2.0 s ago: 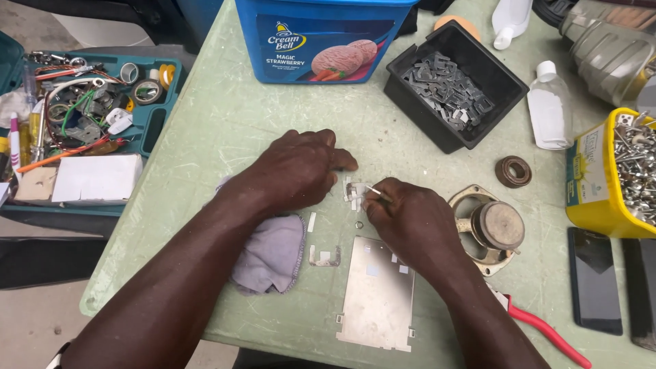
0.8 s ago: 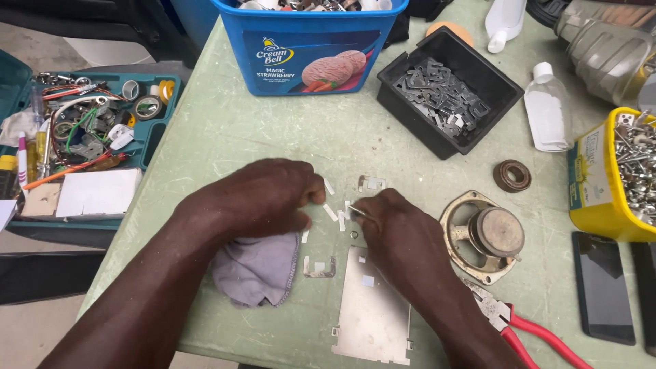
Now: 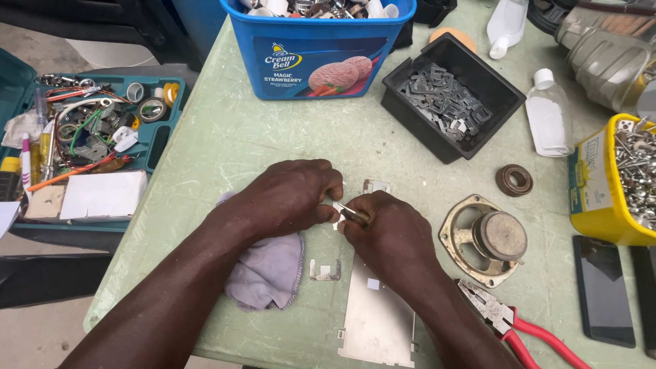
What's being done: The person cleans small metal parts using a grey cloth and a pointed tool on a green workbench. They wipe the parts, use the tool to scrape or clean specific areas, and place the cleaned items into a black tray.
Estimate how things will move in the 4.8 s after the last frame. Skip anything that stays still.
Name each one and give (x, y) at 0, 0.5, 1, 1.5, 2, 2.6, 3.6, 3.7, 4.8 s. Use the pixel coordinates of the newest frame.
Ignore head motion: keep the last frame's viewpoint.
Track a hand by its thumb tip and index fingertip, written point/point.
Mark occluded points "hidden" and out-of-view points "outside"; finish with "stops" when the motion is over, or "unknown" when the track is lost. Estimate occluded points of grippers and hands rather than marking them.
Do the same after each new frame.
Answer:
pointed metal scraping tool: (354, 214) (349, 217) (338, 212) (511, 99) (371, 203) (345, 190) (354, 203) (353, 201) (374, 187)
bunch of small white strips: (337, 219) hidden hidden hidden (446, 120) stops
small white strip: (345, 207) (345, 207) (325, 181) hidden hidden (320, 199) (332, 198) stops
left hand: (332, 217)/(334, 201) (334, 216)/(325, 216) (322, 178)/(326, 177) (329, 186)/(322, 193) (330, 189)/(325, 200) (308, 181)/(299, 190) (319, 190)/(311, 203) (323, 188)/(315, 203) (317, 193)/(317, 196)
right hand: (348, 222)/(349, 215) (343, 227)/(343, 219) (342, 224)/(341, 227) (478, 95)/(492, 111) (359, 206)/(352, 199) (343, 197)/(342, 197) (370, 206)/(359, 202) (366, 205)/(355, 199) (378, 187)/(368, 183)

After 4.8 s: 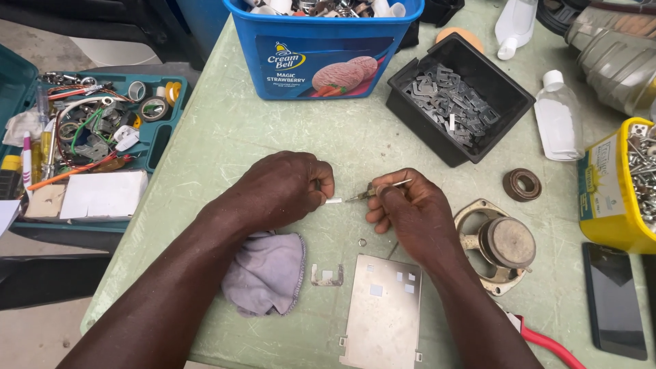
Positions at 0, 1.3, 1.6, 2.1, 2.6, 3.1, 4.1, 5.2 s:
pointed metal scraping tool: (377, 191) (419, 185) (461, 179) (405, 183) (406, 190) (422, 185) (421, 187) (436, 180)
small flat metal bracket: (376, 188) (376, 188) (376, 188) (381, 192) (381, 181) (382, 176) (381, 176) (392, 164)
left hand: (319, 196)/(319, 199) (463, 99)/(450, 107) (401, 124)/(390, 134) (367, 196)/(372, 185) (373, 175)/(383, 166) (371, 173)/(389, 158) (382, 152)/(392, 154) (386, 168)/(398, 153)
right hand: (382, 191)/(371, 187) (411, 196)/(408, 200) (469, 175)/(452, 185) (395, 202)/(396, 190) (393, 198)/(397, 196) (408, 186)/(400, 178) (389, 193)/(389, 176) (407, 181)/(406, 162)

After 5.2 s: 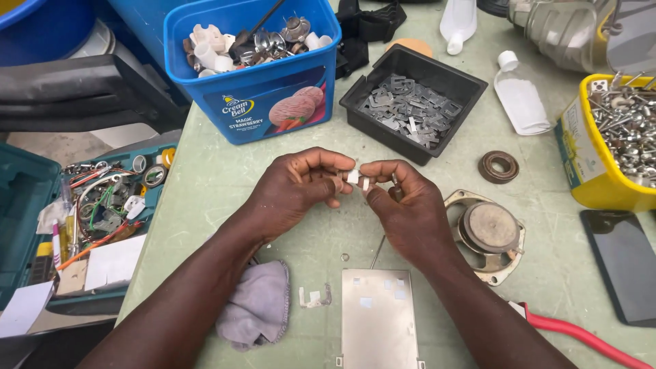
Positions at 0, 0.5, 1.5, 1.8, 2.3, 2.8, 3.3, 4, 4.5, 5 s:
pointed metal scraping tool: (396, 184) (399, 183) (382, 196) (431, 189) (437, 325) (421, 335) (415, 333) (446, 323) (442, 319) (442, 319)
small flat metal bracket: (357, 178) (351, 175) (345, 195) (353, 253) (364, 302) (367, 304) (368, 302) (372, 289) (369, 282) (351, 292)
left hand: (343, 184)/(353, 167) (332, 175)/(350, 158) (342, 179)/(346, 190) (355, 238)/(365, 247) (363, 275)/(364, 281) (368, 305)/(362, 286) (366, 305)/(366, 282) (355, 304)/(361, 288) (357, 296)/(375, 272) (366, 285)/(355, 275)
right hand: (368, 191)/(363, 174) (368, 186)/(367, 170) (355, 210)/(354, 206) (415, 199)/(394, 193) (450, 319)/(432, 312) (405, 329)/(403, 318) (403, 328)/(395, 318) (429, 313)/(428, 301) (427, 315)/(423, 300) (426, 314)/(423, 301)

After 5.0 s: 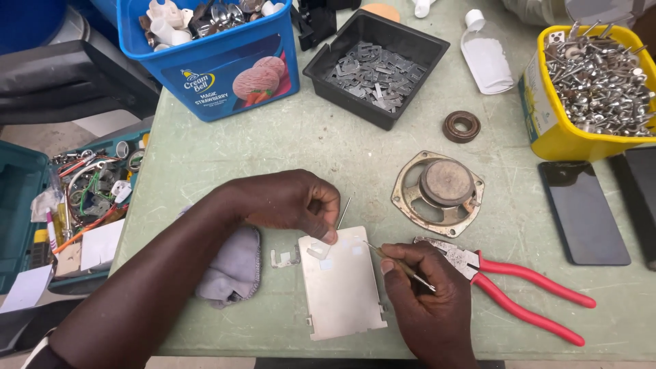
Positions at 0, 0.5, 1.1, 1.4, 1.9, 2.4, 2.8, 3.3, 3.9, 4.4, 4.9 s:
pointed metal scraping tool: (403, 268) (348, 250) (349, 256) (351, 257) (355, 257) (330, 240) (331, 254) (395, 282) (373, 298) (371, 306) (369, 304)
small flat metal bracket: (319, 249) (322, 217) (259, 257) hidden hidden hidden hidden hidden hidden hidden hidden
small flat metal bracket: (285, 258) (285, 258) (285, 258) (282, 256) (279, 254) (306, 261) (321, 265) (332, 284) stops
left hand: (334, 243)/(324, 234) (328, 201)/(318, 198) (265, 227)/(286, 226) (286, 261)/(279, 247) (274, 263)/(256, 266) (301, 270)/(283, 271) (314, 265)/(309, 266) (328, 284)/(308, 304) (326, 279)/(313, 263) (325, 280)/(312, 296) (321, 280)/(313, 296)
right hand: (388, 264)/(386, 253) (361, 277)/(343, 257) (360, 281)/(348, 268) (359, 279)/(349, 265) (358, 278)/(349, 266) (321, 275)/(323, 246) (338, 263)/(327, 267) (371, 279)/(363, 258) (360, 301)/(362, 292) (358, 305)/(356, 295) (359, 301)/(353, 294)

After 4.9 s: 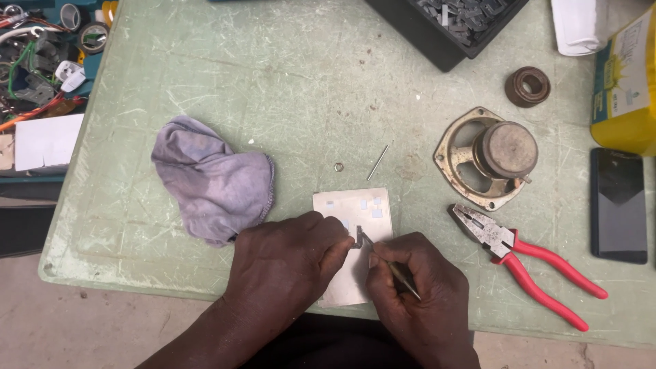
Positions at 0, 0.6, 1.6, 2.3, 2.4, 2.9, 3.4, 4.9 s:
pointed metal scraping tool: (393, 269) (393, 265) (442, 273) (443, 277) (441, 276) (457, 277) (451, 263) (448, 269)
small flat metal bracket: (356, 239) (359, 241) (359, 245) (377, 233) (408, 156) hidden hidden hidden
left hand: (342, 234)/(328, 250) (346, 237)/(331, 249) (349, 254)/(334, 254) (360, 228)/(350, 238) (381, 160)/(372, 164) outside (337, 176)/(332, 167) (376, 159)/(388, 155)
right hand: (379, 263)/(378, 256) (380, 263)/(375, 257) (423, 261)/(424, 254) (425, 269)/(423, 263) (426, 268)/(421, 262) (436, 261)/(434, 258) (437, 257)/(431, 240) (435, 264)/(426, 250)

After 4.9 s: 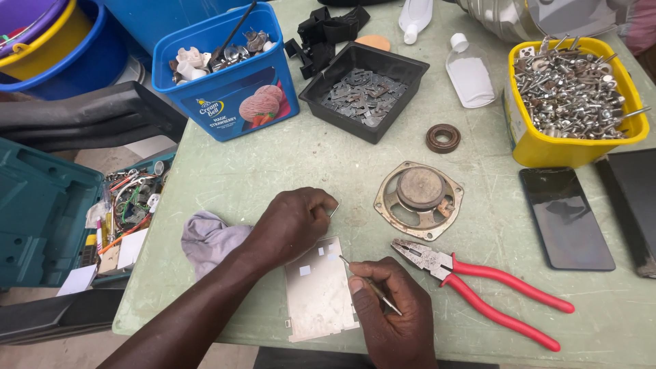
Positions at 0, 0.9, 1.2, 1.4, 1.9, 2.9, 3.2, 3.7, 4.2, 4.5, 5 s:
pointed metal scraping tool: (372, 287) (367, 278) (371, 278) (373, 276) (342, 306) (347, 338) (383, 332) (466, 250) hidden hidden hidden
rectangular metal plate with green label: (319, 290) (319, 290) (319, 290) (319, 290) (319, 290) (329, 311) (350, 305) (415, 237) (416, 233) (419, 233) (395, 82)
thin metal pin: (334, 210) (334, 214) (335, 226) (333, 235) (334, 232) (333, 252) (333, 252) (330, 246) (344, 242) (337, 220) hidden
left hand: (320, 213)/(336, 210) (312, 222)/(316, 231) (314, 227)/(316, 230) (305, 231)/(314, 232) (313, 229)/(321, 232) (303, 258)/(325, 237) (302, 246)/(316, 224) (321, 257)/(327, 241) (338, 251)/(328, 242) (322, 233)/(320, 233) (310, 179)/(317, 162)
right hand: (358, 283)/(352, 274) (358, 278)/(355, 257) (362, 276)/(358, 263) (363, 272)/(359, 260) (321, 363)/(334, 311) (346, 346)/(340, 347) (377, 340)/(371, 344) (458, 279)/(470, 278) (459, 278)/(472, 272) (460, 280)/(473, 277) (419, 92)/(429, 82)

